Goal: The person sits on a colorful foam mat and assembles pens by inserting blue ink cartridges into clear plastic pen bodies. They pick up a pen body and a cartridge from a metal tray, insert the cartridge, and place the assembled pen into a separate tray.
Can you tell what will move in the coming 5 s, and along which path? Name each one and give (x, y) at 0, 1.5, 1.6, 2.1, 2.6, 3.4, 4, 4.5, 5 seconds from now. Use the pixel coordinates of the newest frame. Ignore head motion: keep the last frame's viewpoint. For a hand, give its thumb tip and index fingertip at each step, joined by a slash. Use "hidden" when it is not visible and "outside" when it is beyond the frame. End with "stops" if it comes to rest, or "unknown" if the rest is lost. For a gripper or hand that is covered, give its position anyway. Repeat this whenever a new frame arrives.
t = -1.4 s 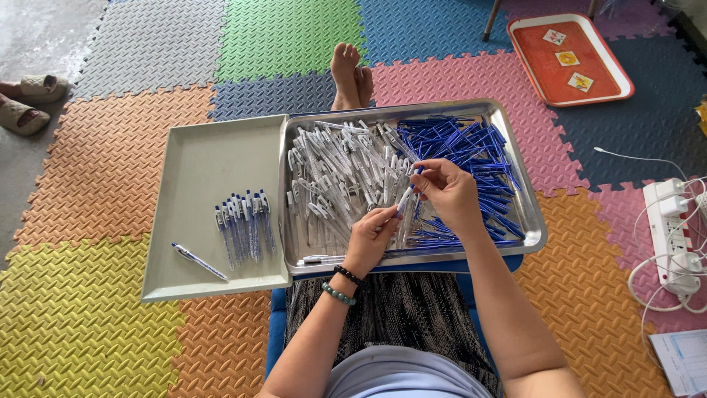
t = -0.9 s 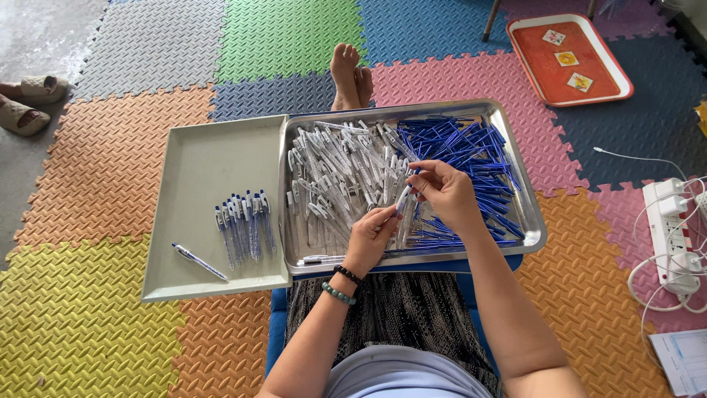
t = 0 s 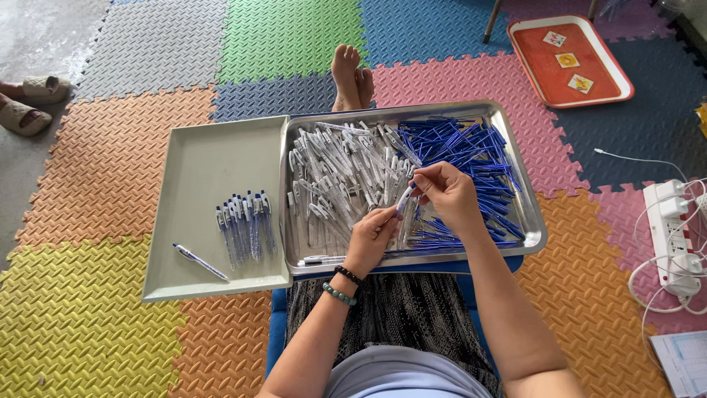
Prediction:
right hand: (415, 177)/(414, 173) (424, 187)/(421, 187) (423, 187)/(420, 187) (421, 187)/(419, 189) (419, 190)/(418, 193) (419, 190)/(424, 199) (422, 188)/(423, 195) (423, 188)/(421, 192) (424, 186)/(419, 187)

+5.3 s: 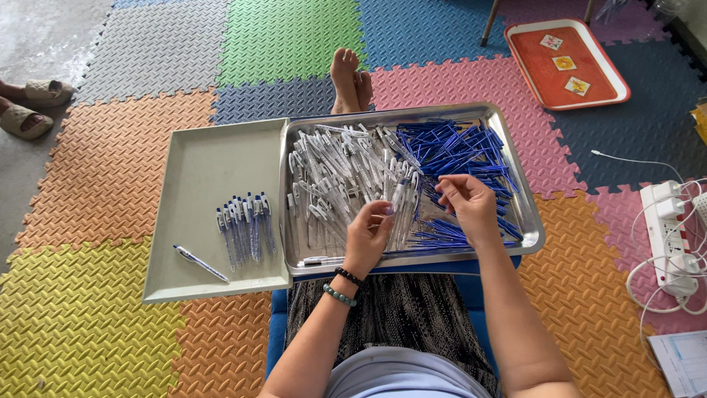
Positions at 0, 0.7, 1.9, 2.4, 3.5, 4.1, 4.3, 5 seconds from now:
clear pen with blue cartridge: (391, 210) (365, 201) (263, 202) (276, 208) stops
clear pen body with white clip: hidden hidden hidden hidden (356, 202) (383, 212) (384, 211) (402, 202)
left hand: (392, 216)/(390, 202) (368, 206)/(362, 190) (272, 208)/(263, 199) (378, 211)/(367, 208) (374, 192)/(355, 182) (395, 212)/(393, 198) stops
right hand: (442, 180)/(439, 179) (441, 210)/(440, 210) (434, 210)/(428, 206) (434, 212)/(429, 207) (435, 212)/(429, 207) (441, 203)/(437, 197) (440, 191)/(443, 183) (435, 189)/(434, 183)

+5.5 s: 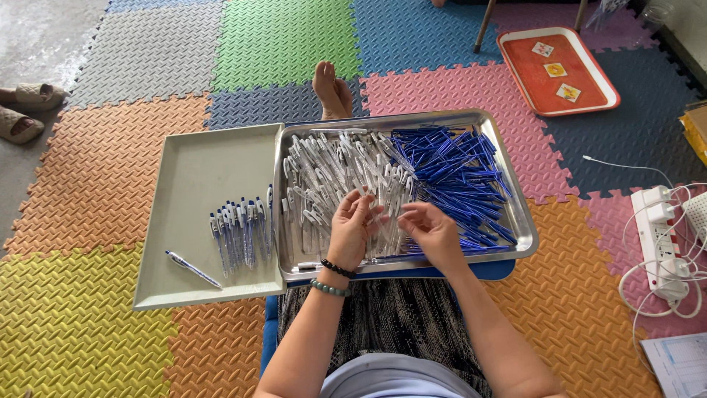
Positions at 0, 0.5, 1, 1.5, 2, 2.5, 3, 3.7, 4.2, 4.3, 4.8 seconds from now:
clear pen body with white clip: (370, 208) (393, 219) (393, 218) (391, 213) (380, 212) (385, 214) (388, 218) (387, 219) (394, 221) stops
blue ink cartridge: hidden hidden hidden hidden hidden hidden (417, 228) (423, 214) (439, 175) (436, 177) (419, 193)
left hand: (365, 196)/(365, 189) (392, 220)/(397, 207) (392, 219)/(397, 207) (391, 217)/(394, 203) (384, 216)/(381, 200) (390, 221)/(386, 208) (396, 225)/(388, 212) (392, 224)/(385, 210) (396, 227)/(395, 214) stops
right hand: (394, 222)/(400, 209) (412, 191)/(416, 189) (409, 195)/(411, 194) (417, 190)/(415, 191) (427, 216)/(426, 216) (423, 216)/(422, 212) (403, 227)/(404, 226) (430, 206)/(428, 202) (457, 162)/(473, 152) (446, 164)/(460, 152) (424, 175)/(433, 163)

